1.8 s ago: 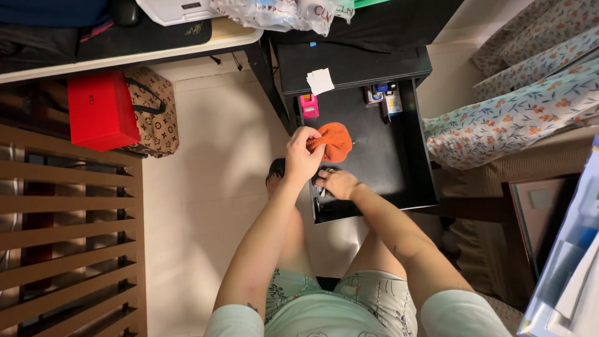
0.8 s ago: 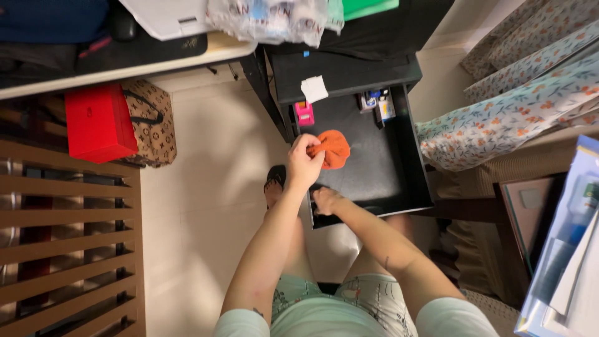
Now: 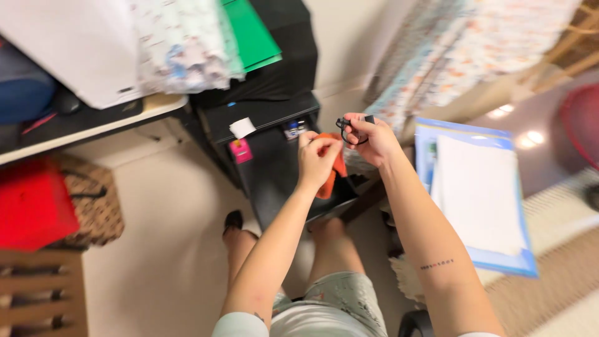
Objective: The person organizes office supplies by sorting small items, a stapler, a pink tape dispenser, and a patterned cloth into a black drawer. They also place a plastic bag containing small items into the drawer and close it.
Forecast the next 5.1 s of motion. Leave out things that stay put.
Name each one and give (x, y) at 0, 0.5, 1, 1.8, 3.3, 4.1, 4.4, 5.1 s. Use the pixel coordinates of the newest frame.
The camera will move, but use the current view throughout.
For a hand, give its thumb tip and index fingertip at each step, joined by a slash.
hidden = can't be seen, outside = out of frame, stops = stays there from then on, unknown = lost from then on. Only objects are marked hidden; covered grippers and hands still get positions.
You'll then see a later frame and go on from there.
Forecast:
orange cloth: (331, 168) (398, 170) (401, 172) (273, 197) (295, 179) (308, 195) (271, 168) (288, 211)
short black cable: (348, 132) (463, 175) (465, 159) (280, 164) (268, 143) stops
left hand: (336, 146)/(333, 146) (456, 159)/(445, 162) (454, 156)/(446, 159) (267, 179)/(267, 171) (292, 229)/(294, 228) (267, 173)/(265, 165) (262, 168)/(259, 161) (260, 171)/(257, 163)
right hand: (355, 119)/(348, 117) (485, 157)/(485, 149) (495, 168)/(494, 176) (289, 162)/(287, 163) (301, 179)/(298, 171) (298, 209)/(301, 208) (274, 176)/(271, 172) (288, 233)/(285, 236)

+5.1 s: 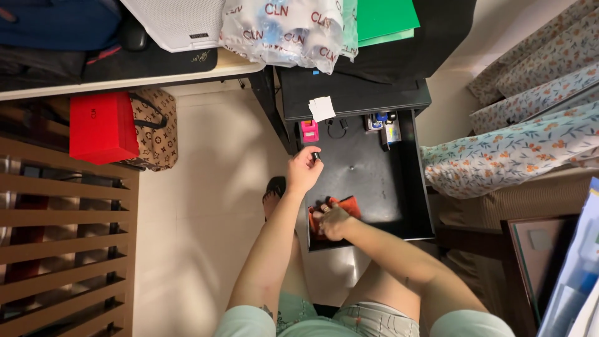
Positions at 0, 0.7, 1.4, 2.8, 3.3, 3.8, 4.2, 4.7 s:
orange cloth: (335, 212) (375, 183) (339, 195) outside outside outside outside hidden
small black adapter: (315, 155) (319, 159) (321, 163) hidden outside outside outside outside
white CLN plastic bag of rolls: (285, 33) (285, 33) (285, 33) (285, 33) (285, 33) (285, 33) (285, 33) outside
left hand: (319, 161)/(318, 150) (320, 163)/(319, 153) (320, 164)/(319, 154) outside outside outside (404, 143)/(399, 118) (281, 54)/(250, 11)
right hand: (327, 234)/(322, 234) (380, 191)/(375, 190) (339, 198)/(339, 193) outside outside outside (503, 166)/(503, 156) (379, 46)/(394, 27)

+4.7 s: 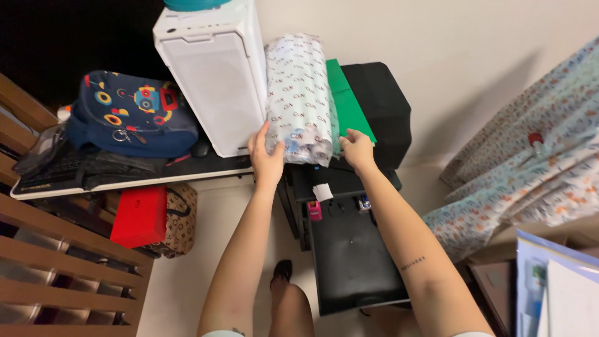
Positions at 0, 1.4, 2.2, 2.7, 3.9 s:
white CLN plastic bag of rolls: (300, 101) (315, 157) (327, 208) (326, 205) (329, 220)
left hand: (283, 143)/(267, 123) (315, 223)/(312, 198) (327, 245)/(318, 221) (328, 251)/(310, 218) (348, 254)/(350, 242)
right hand: (340, 139)/(348, 129) (359, 231)/(365, 200) (353, 252)/(366, 214) (362, 235)/(363, 231) (362, 248)/(366, 225)

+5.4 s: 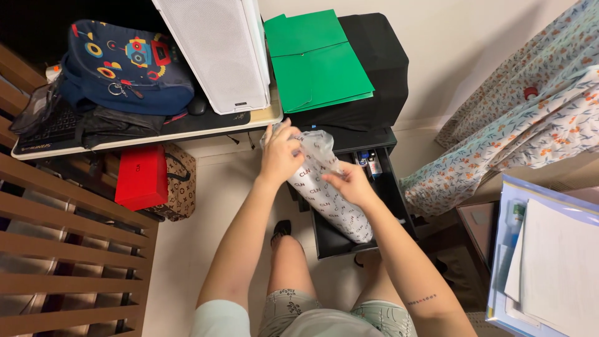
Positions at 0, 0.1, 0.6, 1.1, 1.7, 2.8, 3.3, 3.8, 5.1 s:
white CLN plastic bag of rolls: (323, 187) (323, 185) (318, 184) (322, 187) (314, 178) (311, 167) (337, 188) (335, 196) (370, 211)
left hand: (299, 149)/(298, 145) (295, 146)/(292, 144) (270, 163)/(268, 134) (264, 167)/(272, 156) (328, 200)/(333, 175) (268, 167)/(288, 151) (268, 157)/(277, 151) (283, 154)/(287, 152) (337, 197)/(337, 175)
right hand: (325, 178)/(323, 170) (320, 189)/(318, 173) (329, 199)/(333, 178) (331, 214)/(325, 202) (330, 208)/(322, 195) (366, 212)/(367, 180) (395, 208)/(399, 193) (368, 223)/(381, 189) (386, 222)/(382, 187)

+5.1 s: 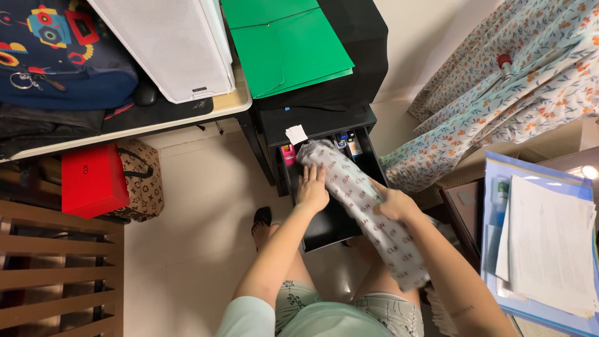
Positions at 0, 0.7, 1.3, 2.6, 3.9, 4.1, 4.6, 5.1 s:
white CLN plastic bag of rolls: (360, 206) (345, 184) (371, 232) (263, 28) stops
black drawer: (335, 195) (335, 195) (335, 195) (335, 195) (336, 173) (332, 159) (325, 154) (325, 154)
left hand: (323, 189)/(322, 165) (326, 198)/(317, 179) (362, 217)/(344, 195) (276, 98)/(250, 82) (289, 134)/(280, 123) (292, 133)/(283, 128) (291, 125)/(291, 124) (299, 137)/(294, 128)
right hand: (377, 214)/(370, 177) (348, 176)/(348, 152) (377, 208)/(379, 192) (328, 146)/(323, 146) (340, 218)/(338, 216) (327, 193)/(327, 190) (316, 147)/(313, 143) (310, 140)/(309, 127)

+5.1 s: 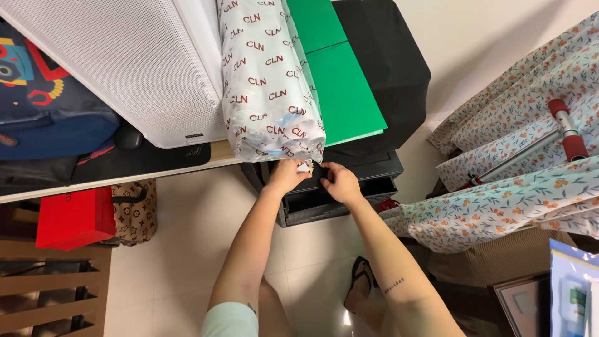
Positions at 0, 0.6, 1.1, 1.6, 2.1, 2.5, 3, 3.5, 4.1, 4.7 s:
small white photo cards: (305, 167) (303, 169) (305, 172) (306, 169) (301, 170) (300, 170) (302, 167) (301, 172) (310, 179) hidden
left hand: (310, 176)/(304, 163) (306, 176)/(304, 164) (302, 178)/(304, 165) (301, 169)/(305, 167) (295, 164)/(293, 158) (295, 166)/(291, 155) (307, 175)/(302, 156) (310, 185)/(303, 160) (304, 186)/(313, 174) (336, 177)/(344, 174)
right hand: (323, 182)/(322, 166) (308, 174)/(315, 170) (309, 175)/(317, 167) (317, 165)/(323, 168) (308, 180)/(313, 175) (306, 170)/(310, 166) (345, 217)/(335, 208) (330, 209)/(328, 196) (332, 193)/(333, 185) (343, 227)/(346, 222)

